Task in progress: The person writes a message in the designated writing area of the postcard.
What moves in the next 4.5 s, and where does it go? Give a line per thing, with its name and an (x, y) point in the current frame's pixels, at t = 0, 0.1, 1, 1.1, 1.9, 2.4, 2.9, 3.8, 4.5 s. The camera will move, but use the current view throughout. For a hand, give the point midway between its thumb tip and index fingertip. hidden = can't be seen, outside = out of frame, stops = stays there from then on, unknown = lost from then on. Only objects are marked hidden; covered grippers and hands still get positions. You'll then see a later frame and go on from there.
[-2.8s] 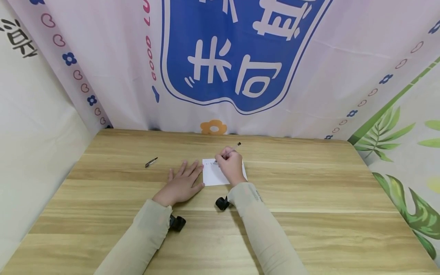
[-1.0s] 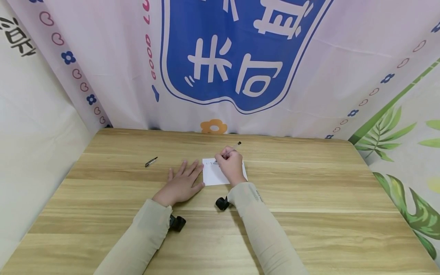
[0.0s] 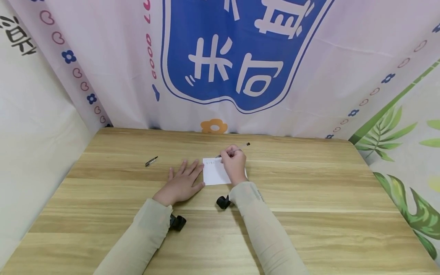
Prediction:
clear pen with black grip: (232, 150) (233, 151) (248, 151) (249, 154) (251, 176) (247, 181) stops
right hand: (217, 153) (217, 153) (228, 152) (230, 155) (232, 176) (228, 181) stops

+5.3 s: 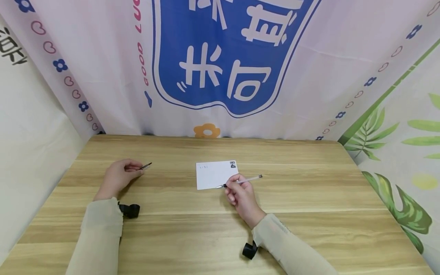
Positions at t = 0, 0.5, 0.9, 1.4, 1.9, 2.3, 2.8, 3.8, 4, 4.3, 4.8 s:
clear pen cap with black clip: (144, 167) (146, 166) (158, 163) (175, 163) (188, 166) (197, 170) (204, 176) (210, 181) stops
left hand: (138, 169) (139, 168) (149, 166) (165, 165) (179, 168) (187, 172) (193, 178) (198, 183) stops

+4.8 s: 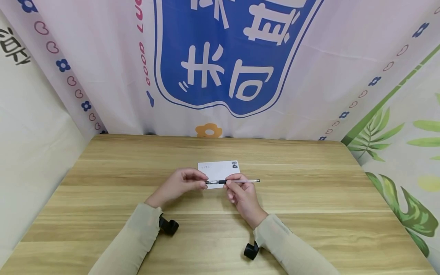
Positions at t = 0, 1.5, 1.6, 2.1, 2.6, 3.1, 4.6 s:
clear pen with black grip: (236, 181) (234, 184) (234, 184) (230, 187) (226, 192) (220, 195) hidden
left hand: (201, 183) (201, 183) (200, 182) (198, 174) (198, 171) (198, 170) unknown
right hand: (220, 180) (219, 183) (218, 183) (214, 185) (214, 184) (211, 188) unknown

